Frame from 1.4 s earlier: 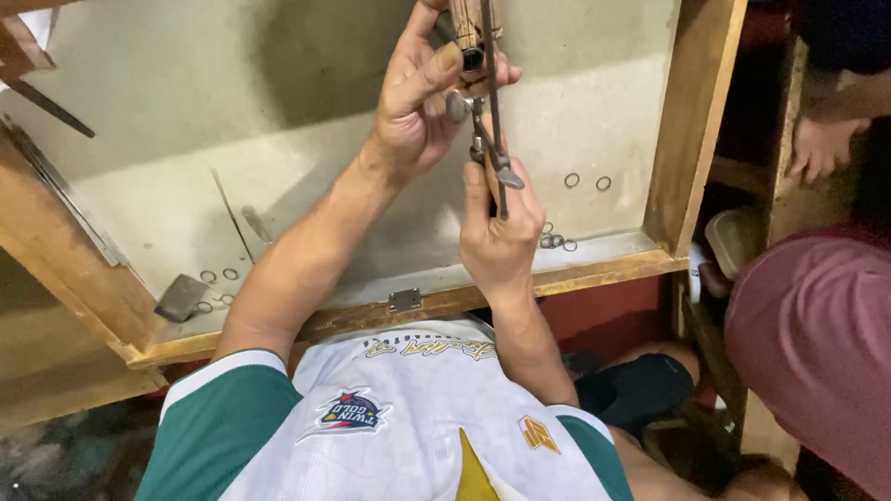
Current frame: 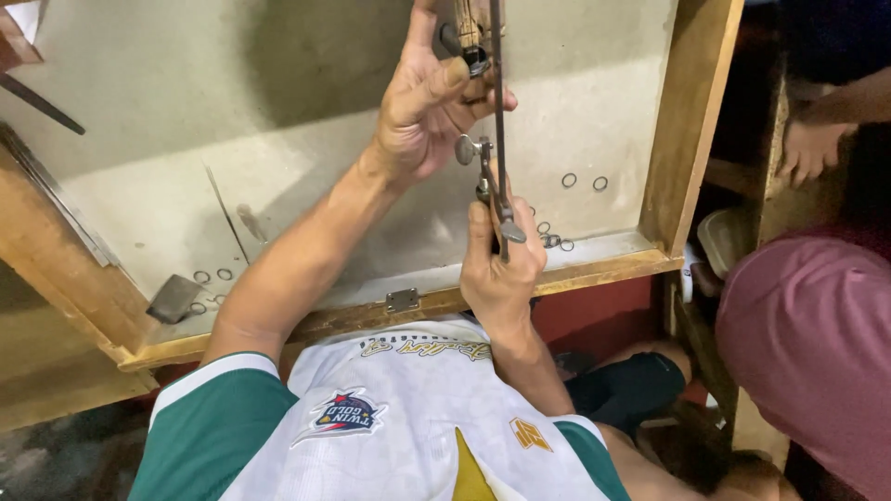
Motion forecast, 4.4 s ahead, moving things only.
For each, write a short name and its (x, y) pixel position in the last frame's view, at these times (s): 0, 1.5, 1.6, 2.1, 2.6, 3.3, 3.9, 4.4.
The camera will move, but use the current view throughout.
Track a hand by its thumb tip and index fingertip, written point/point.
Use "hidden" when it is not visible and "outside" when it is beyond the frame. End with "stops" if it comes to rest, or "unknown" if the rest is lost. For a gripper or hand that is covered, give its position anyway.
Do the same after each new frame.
jeweler's saw with black handle: (496, 146) (589, 209) (675, 232) (626, 196) (607, 197) stops
black wire coil: (465, 50) (457, 60) (457, 60) (457, 60) (457, 60) (486, 84) (473, 213) (479, 230)
small wire ring: hidden hidden hidden hidden hidden (410, 124) (433, 181) (443, 217)
left hand: (464, 74)/outside (486, 193)/(486, 193) (539, 219)/(530, 204) (430, 72)/(413, 56) unknown
right hand: (478, 210)/(493, 178) (499, 267)/(515, 248) (539, 275)/(567, 257) (597, 269)/(618, 248) (576, 217)/(602, 206) (475, 95)/(495, 71) (456, 217)/(480, 185) (458, 235)/(473, 205)

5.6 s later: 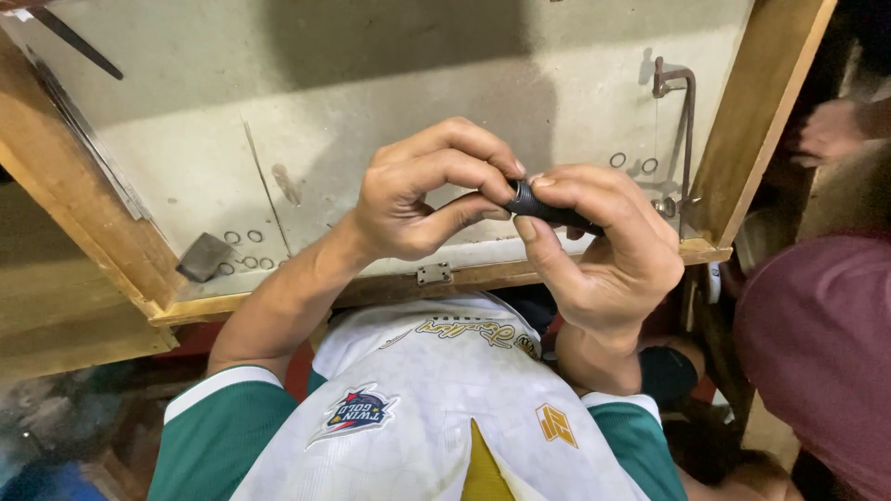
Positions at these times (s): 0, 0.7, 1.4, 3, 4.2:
black wire coil: (554, 209) (556, 219) (554, 217) (515, 198) (506, 218)
left hand: (507, 206)/(506, 195) (508, 213)/(507, 205) (503, 211)/(501, 202) (471, 201)/(463, 193) (472, 228)/(477, 216)
right hand: (523, 207)/(545, 189) (524, 214)/(547, 200) (521, 215)/(543, 195) outside/(764, 10) (528, 228)/(541, 217)

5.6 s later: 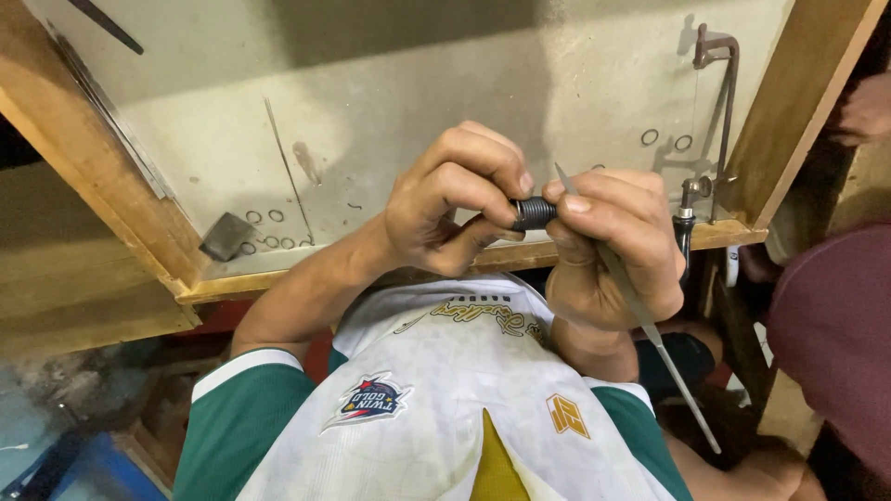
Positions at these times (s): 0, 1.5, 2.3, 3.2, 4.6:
black wire coil: (537, 213) (557, 133) (550, 126) (562, 157) (542, 233)
thin metal needle file: (638, 309) (637, 297) (616, 312) (650, 277) (608, 335)
left hand: (506, 222)/(507, 213) (510, 151)/(507, 143) (506, 151)/(505, 141) (517, 153)/(521, 149) (530, 219)/(538, 215)
right hand: (561, 223)/(573, 209) (542, 177)/(559, 183) (533, 180)/(549, 183) (632, 191)/(633, 170) (537, 254)/(572, 239)

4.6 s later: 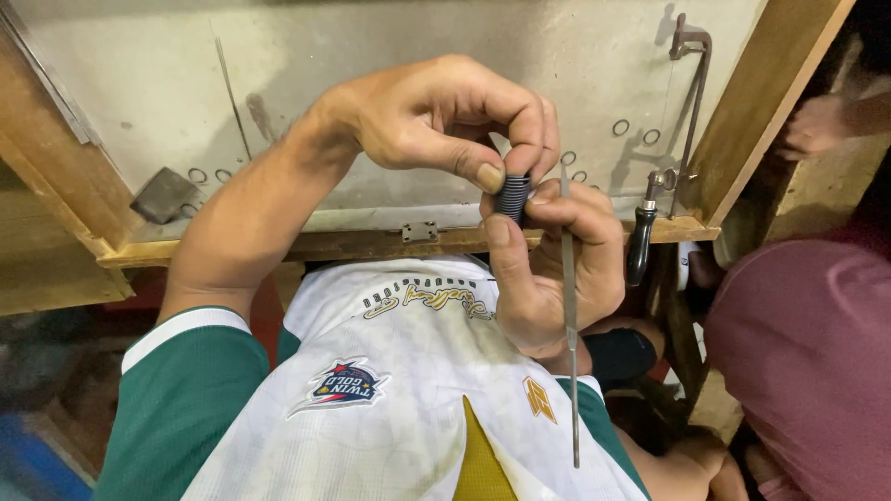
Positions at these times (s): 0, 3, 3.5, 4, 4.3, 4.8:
jeweler's saw with black handle: (679, 143) (679, 143) (679, 143) (679, 143) (674, 125) (790, 117)
black wire coil: (511, 199) (533, 100) (534, 40) (550, 30) (563, 14) (581, 15)
thin metal needle file: (569, 309) (605, 210) hidden hidden hidden hidden
left hand: (500, 180)/(508, 180) (536, 69)/(531, 72) (495, 67)/(506, 41) (508, 73)/(521, 41) (525, 57)/(536, 23) (548, 64)/(550, 27)
right hand: (504, 222)/(541, 209) (547, 107)/(560, 109) unknown

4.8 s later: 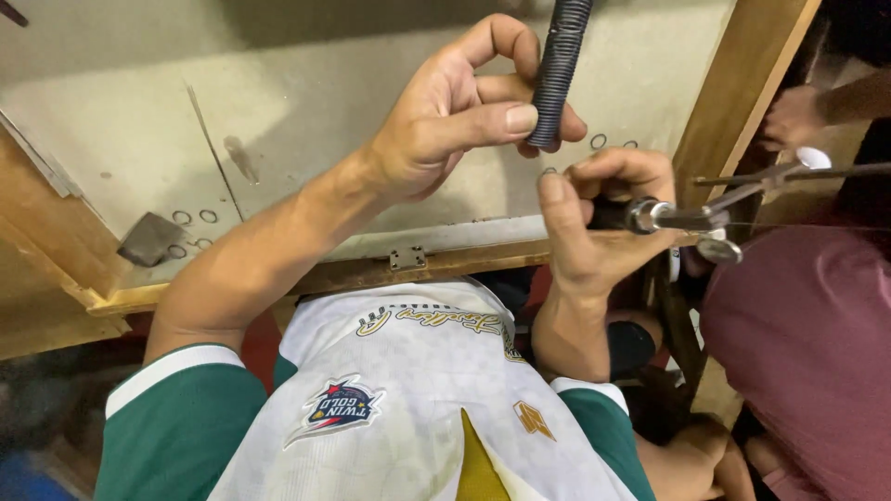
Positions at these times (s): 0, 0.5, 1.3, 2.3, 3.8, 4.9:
jeweler's saw with black handle: (766, 195) (773, 205) (767, 193) (775, 62) outside outside
black wire coil: (560, 70) (579, 75) (567, 61) (529, 18) outside outside
left hand: (530, 120)/(530, 77) (543, 130)/(537, 84) (544, 108)/(543, 71) (527, 70)/(560, 5) outside outside
right hand: (555, 175)/(595, 170) (554, 152)/(588, 163) (558, 132)/(580, 137) (549, 76)/(568, 79) outside outside

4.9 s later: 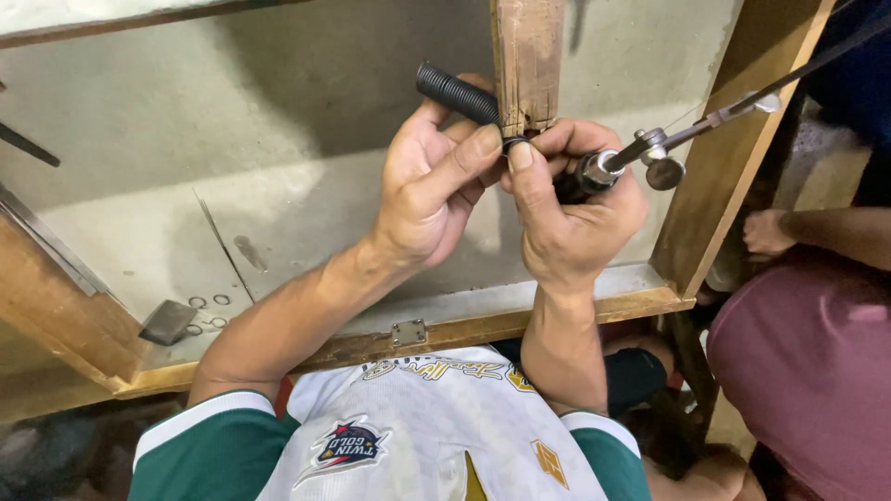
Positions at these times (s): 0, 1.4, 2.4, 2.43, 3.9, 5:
jeweler's saw with black handle: (731, 109) (591, 130) (550, 173) (550, 173) (526, 178) (533, 151)
left hand: (491, 140)/(488, 90) (492, 141)/(500, 96) (490, 141)/(496, 80) (490, 140)/(497, 84) (488, 133)/(506, 83) (497, 130)/(507, 82)
right hand: (522, 144)/(540, 142) (539, 198)/(538, 168) (507, 243)/(531, 210) (506, 244)/(531, 210) (498, 243)/(520, 200) (505, 237)/(508, 207)

